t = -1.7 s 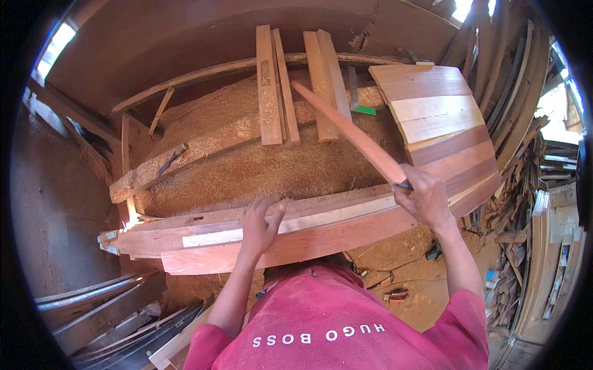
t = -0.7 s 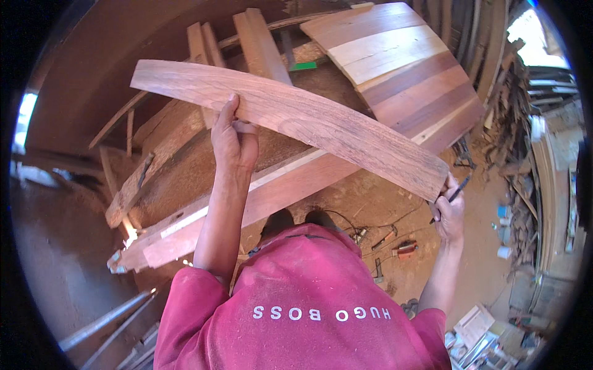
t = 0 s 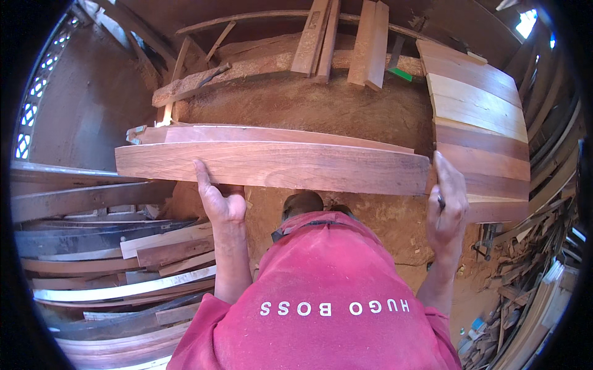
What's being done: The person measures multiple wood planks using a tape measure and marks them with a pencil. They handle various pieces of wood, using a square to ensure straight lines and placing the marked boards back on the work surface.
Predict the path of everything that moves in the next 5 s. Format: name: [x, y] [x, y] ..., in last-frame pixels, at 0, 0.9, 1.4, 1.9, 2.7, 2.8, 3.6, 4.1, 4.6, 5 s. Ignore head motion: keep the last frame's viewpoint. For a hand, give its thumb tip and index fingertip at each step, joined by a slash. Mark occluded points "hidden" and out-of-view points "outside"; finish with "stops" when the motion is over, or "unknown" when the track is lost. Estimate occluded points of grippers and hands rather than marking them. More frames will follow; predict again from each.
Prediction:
long reddish-brown plank: [273, 165] [276, 154] [151, 166] [305, 143] [315, 145] [315, 146] [316, 144] [315, 145] [315, 146] [295, 143]
dark marking pencil: [441, 201] [427, 221] [481, 212] [452, 195] [415, 176] [415, 177] [409, 185] [410, 185] [414, 187] [425, 205]
left hand: [194, 163]/[207, 150] [181, 164]/[192, 144] [104, 161]/[123, 134] [293, 157]/[280, 130] [300, 138]/[291, 126] [299, 138]/[291, 124] [255, 156]/[267, 120] [256, 156]/[268, 122] [256, 157]/[267, 121] [248, 115]/[247, 104]
right hand: [431, 188]/[439, 156] [397, 209]/[390, 184] [473, 191]/[474, 180] [440, 186]/[455, 168] [411, 177]/[417, 168] [411, 177]/[417, 168] [406, 181]/[411, 177] [406, 180]/[410, 178] [407, 181]/[412, 177] [421, 196]/[420, 195]

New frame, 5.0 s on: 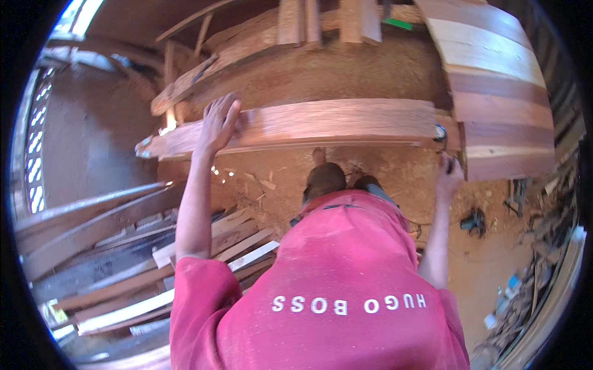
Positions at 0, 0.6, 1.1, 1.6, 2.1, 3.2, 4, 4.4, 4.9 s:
long reddish-brown plank: [295, 121] [313, 127] stops
dark marking pencil: [450, 165] [427, 192] [424, 191] [395, 217] [413, 213] [422, 221] [419, 218] [419, 218] [422, 229]
left hand: [237, 105]/[234, 93] [125, 151]/[137, 127] [250, 84]/[239, 74] [265, 102]/[261, 92] [217, 145]/[208, 142] [330, 235]/[321, 238] [335, 227]/[324, 230] [332, 227]/[325, 231] [345, 217]/[338, 223]
right hand: [444, 155]/[443, 154] [425, 193]/[424, 190] [419, 193]/[417, 189] [392, 218]/[393, 214] [411, 211]/[410, 207] [417, 220]/[415, 222] [415, 218]/[413, 219] [415, 216]/[413, 217] [418, 226]/[418, 230]

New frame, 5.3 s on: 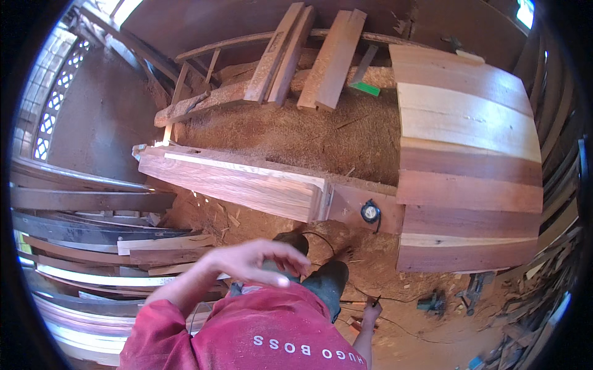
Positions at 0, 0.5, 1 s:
dark marking pencil: [376, 302] [355, 316] [327, 332]
short narrow wood piece: [292, 55] [289, 50] [300, 45]
left hand: [288, 286]/[306, 264] [278, 97]/[275, 88] [303, 98]/[296, 82]
right hand: [369, 298]/[368, 300] [350, 312]/[350, 312] [321, 328]/[321, 327]

